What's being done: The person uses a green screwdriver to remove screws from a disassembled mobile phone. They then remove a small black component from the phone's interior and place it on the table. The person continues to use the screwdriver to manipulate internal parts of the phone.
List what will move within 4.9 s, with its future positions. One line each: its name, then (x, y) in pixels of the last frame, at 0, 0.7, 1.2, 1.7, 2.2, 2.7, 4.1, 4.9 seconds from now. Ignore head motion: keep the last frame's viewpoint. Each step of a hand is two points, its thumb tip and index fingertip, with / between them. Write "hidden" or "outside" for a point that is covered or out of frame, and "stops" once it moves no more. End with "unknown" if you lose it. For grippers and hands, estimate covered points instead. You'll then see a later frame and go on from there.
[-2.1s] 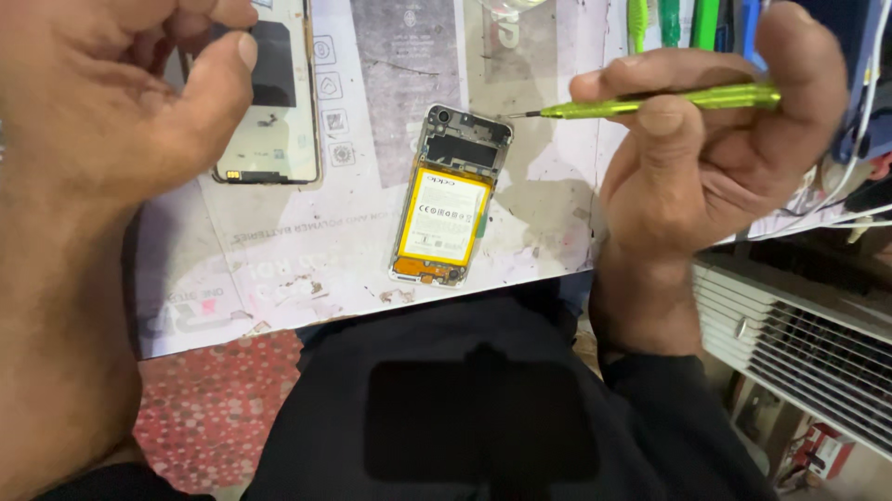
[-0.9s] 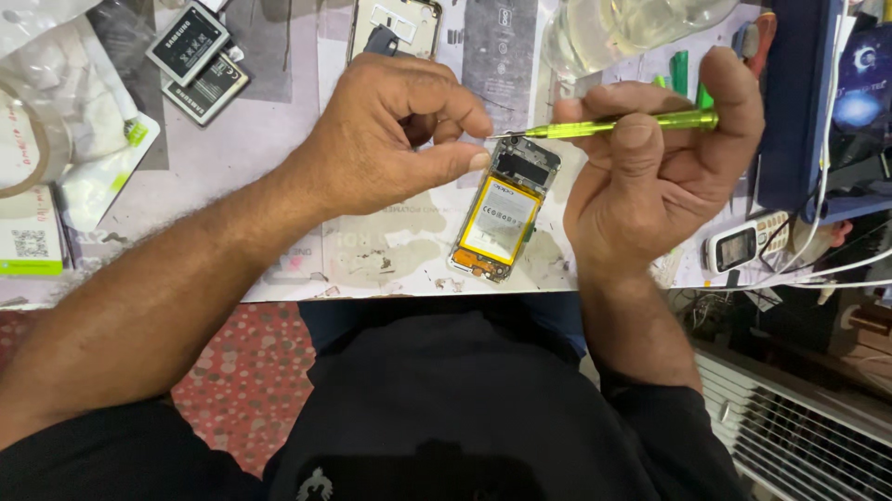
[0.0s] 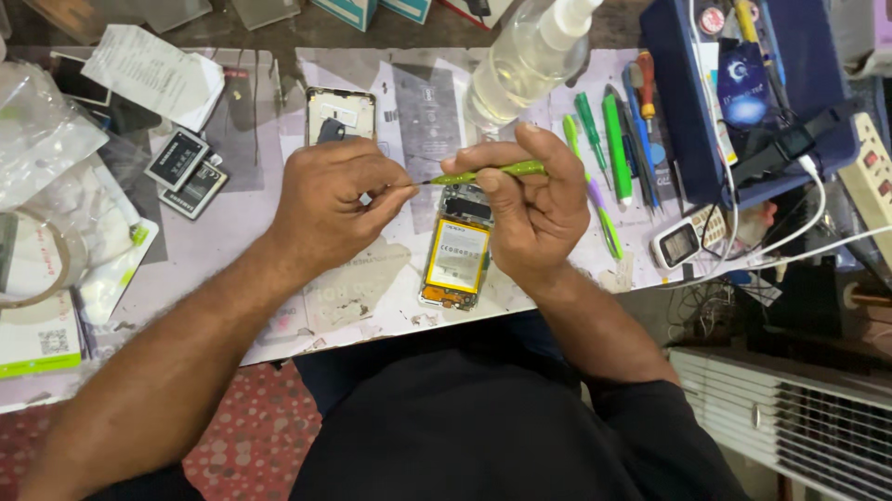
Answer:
green precision screwdriver: (481, 174) (484, 174) (481, 172) (479, 179) (530, 176) (519, 174) (560, 157) (551, 163)
opened phone with yellow-edged battery: (460, 246) (460, 246) (460, 246) (460, 246) (449, 240) (448, 246) (424, 251) (419, 259)
left hand: (411, 187)/(402, 187) (419, 186)/(408, 185) (416, 186)/(400, 186) (417, 203)/(401, 177) (424, 265)/(437, 200) (423, 278)/(437, 216) (419, 272)/(392, 220) (418, 277)/(378, 226)
right hand: (490, 177)/(530, 125) (486, 176)/(521, 123) (481, 176)/(519, 127) (487, 179)/(525, 132) (538, 175)/(572, 139) (519, 177)/(543, 142) (563, 170)/(602, 129) (562, 179)/(599, 140)

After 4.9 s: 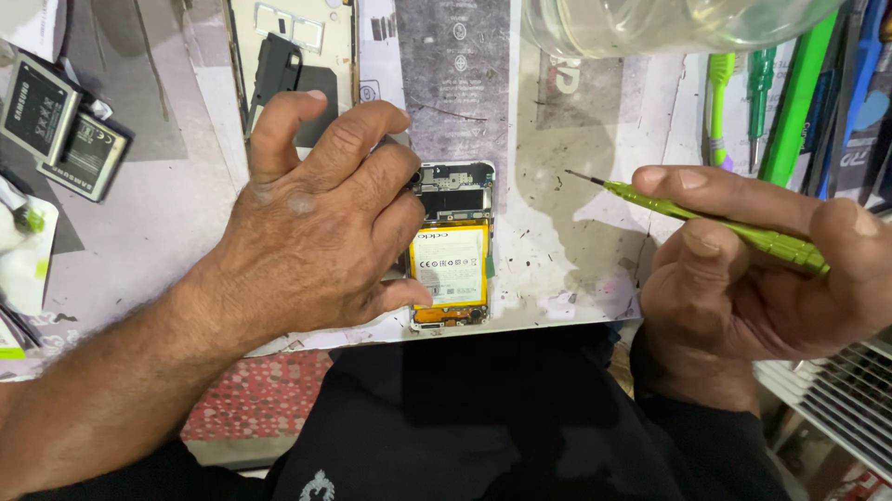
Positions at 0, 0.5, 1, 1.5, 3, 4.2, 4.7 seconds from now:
green precision screwdriver: (704, 220) (724, 227) (705, 227) (706, 235) (217, 436) (578, 324) (623, 291)
opened phone with yellow-edged battery: (450, 248) (472, 244) stops
small black speaker module: (275, 77) (275, 77) (275, 77) (275, 77) (275, 77) (275, 77) (276, 107)
left hand: (436, 306)/(390, 218) (337, 195)/(279, 167) (272, 199)/(236, 186) (275, 201)/(245, 192) (288, 243)/(289, 198) unknown
right hand: (714, 246)/(848, 239) (711, 240)/(843, 228) (705, 236)/(829, 226) (706, 236)/(822, 224) (301, 280)/(267, 289) (555, 226)/(550, 226) (288, 142)/(253, 113)

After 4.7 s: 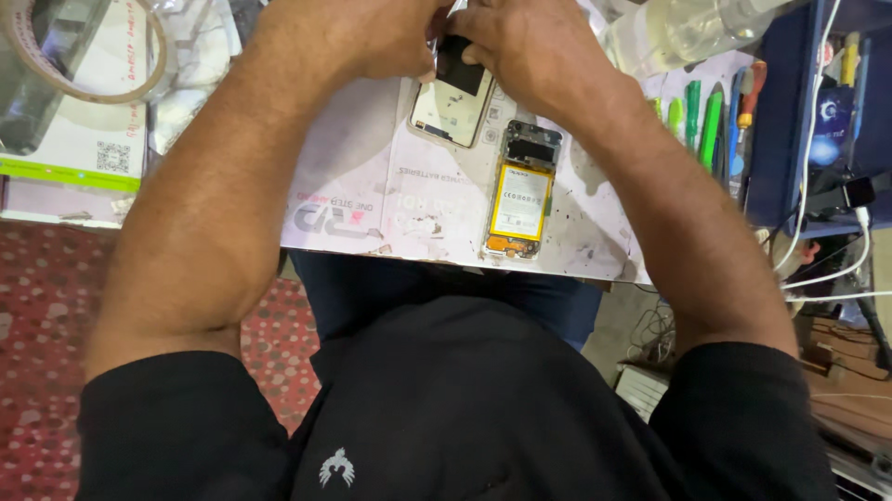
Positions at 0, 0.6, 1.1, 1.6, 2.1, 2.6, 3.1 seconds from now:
small black speaker module: (449, 42) (520, 66) (524, 74) (527, 72) (515, 81) (504, 88) (508, 87)
left hand: (429, 65)/(432, 28) (480, 40)/(477, 55) (497, 48)/(510, 57) (498, 77)/(514, 55) (505, 72)/(509, 54) (508, 60)/(513, 59) (503, 51)/(516, 51)
right hand: (464, 54)/(453, 28) (540, 61)/(556, 62) (547, 72)/(565, 78) (547, 65)/(569, 69) (548, 72)/(577, 69) (545, 70)/(562, 75) (552, 74)/(604, 28)

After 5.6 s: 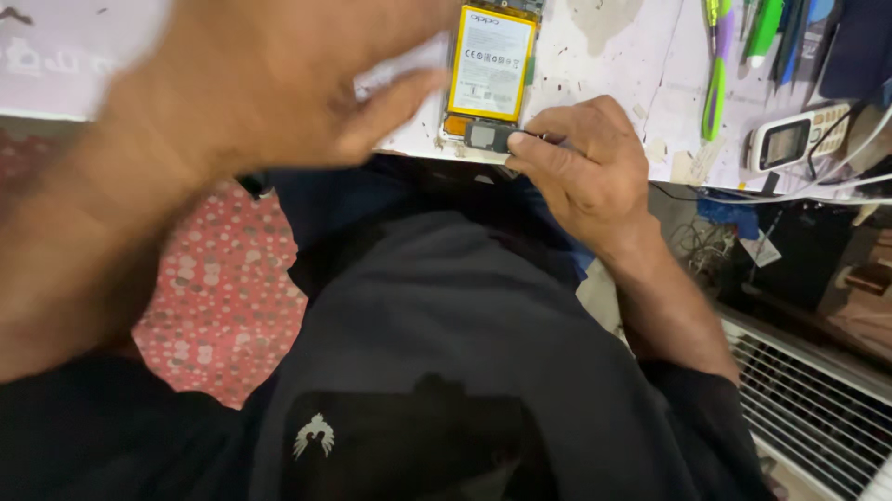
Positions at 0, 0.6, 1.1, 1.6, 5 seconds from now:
green precision screwdriver: (711, 14) (711, 14) (711, 14) (711, 14) outside
opened phone with yellow-edged battery: (493, 49) (488, 37) (482, 34) (475, 28) (473, 91)
small black speaker module: (499, 136) (472, 116) (463, 115) (465, 114) (465, 167)
left hand: (406, 108)/(413, 60) (428, 143)/(415, 115) (428, 149)/(428, 112) (433, 158)/(438, 117) unknown
right hand: (511, 158)/(516, 136) (486, 137)/(490, 117) (489, 135)/(494, 111) (482, 150)/(485, 122) outside

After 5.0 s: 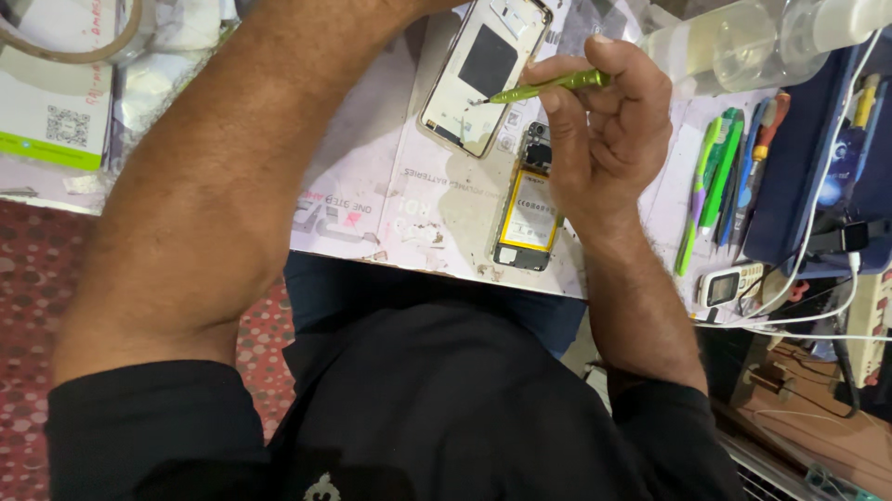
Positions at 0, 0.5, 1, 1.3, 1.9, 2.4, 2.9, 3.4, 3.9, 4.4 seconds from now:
green precision screwdriver: (541, 88) (542, 90) (643, 73) (685, 65) (747, 79) (790, 92) (834, 127) (829, 139) (845, 127) (830, 124)
right hand: (551, 93)/(604, 42) (546, 94)/(594, 45) (642, 79)/(724, 36) (667, 74)/(756, 32) (710, 95)/(808, 60) (738, 108)/(844, 79) (789, 147)/outside (773, 170)/(873, 157) (756, 165)/(857, 144) (734, 162)/(833, 140)

